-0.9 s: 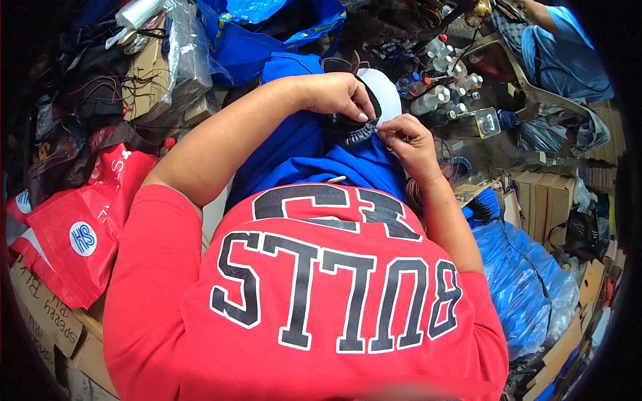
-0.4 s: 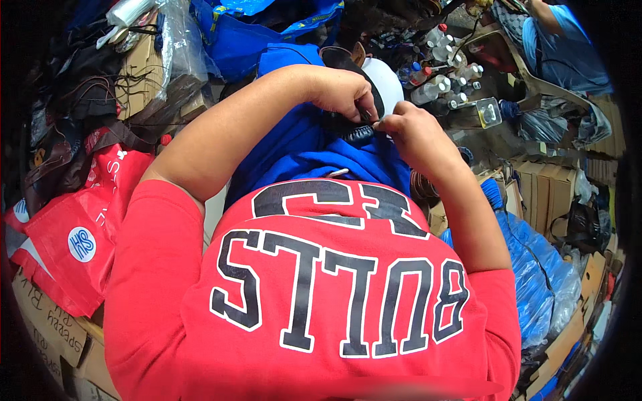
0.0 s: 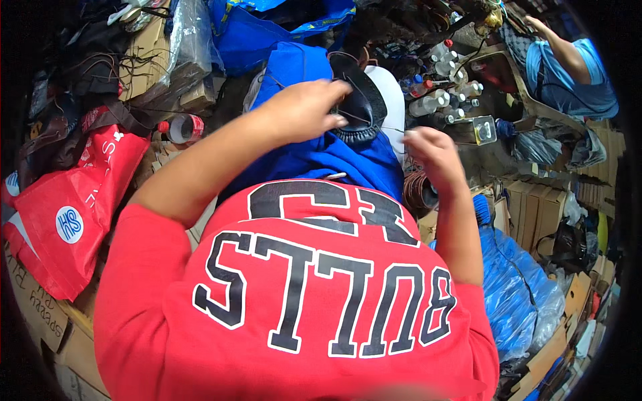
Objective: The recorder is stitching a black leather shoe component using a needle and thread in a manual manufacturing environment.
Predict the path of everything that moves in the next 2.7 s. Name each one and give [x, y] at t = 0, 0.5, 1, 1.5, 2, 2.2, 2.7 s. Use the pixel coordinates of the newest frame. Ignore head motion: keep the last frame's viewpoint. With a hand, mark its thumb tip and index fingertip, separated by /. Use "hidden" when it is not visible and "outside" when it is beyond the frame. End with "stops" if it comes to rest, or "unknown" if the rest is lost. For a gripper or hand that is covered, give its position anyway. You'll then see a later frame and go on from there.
needle with dark thread: [401, 131] [433, 190] [422, 168] [401, 135] [386, 128] stops
left hand: [337, 126]/[343, 101] outside/[267, 17] [304, 35]/[308, 34] [381, 117]/[373, 105] [367, 115]/[376, 114] [364, 118]/[376, 115] [362, 120]/[376, 116]
right hand: [419, 138]/[414, 141] [442, 191]/[444, 194] [470, 166]/[469, 158] [408, 152]/[423, 160] [400, 137]/[392, 128] stops

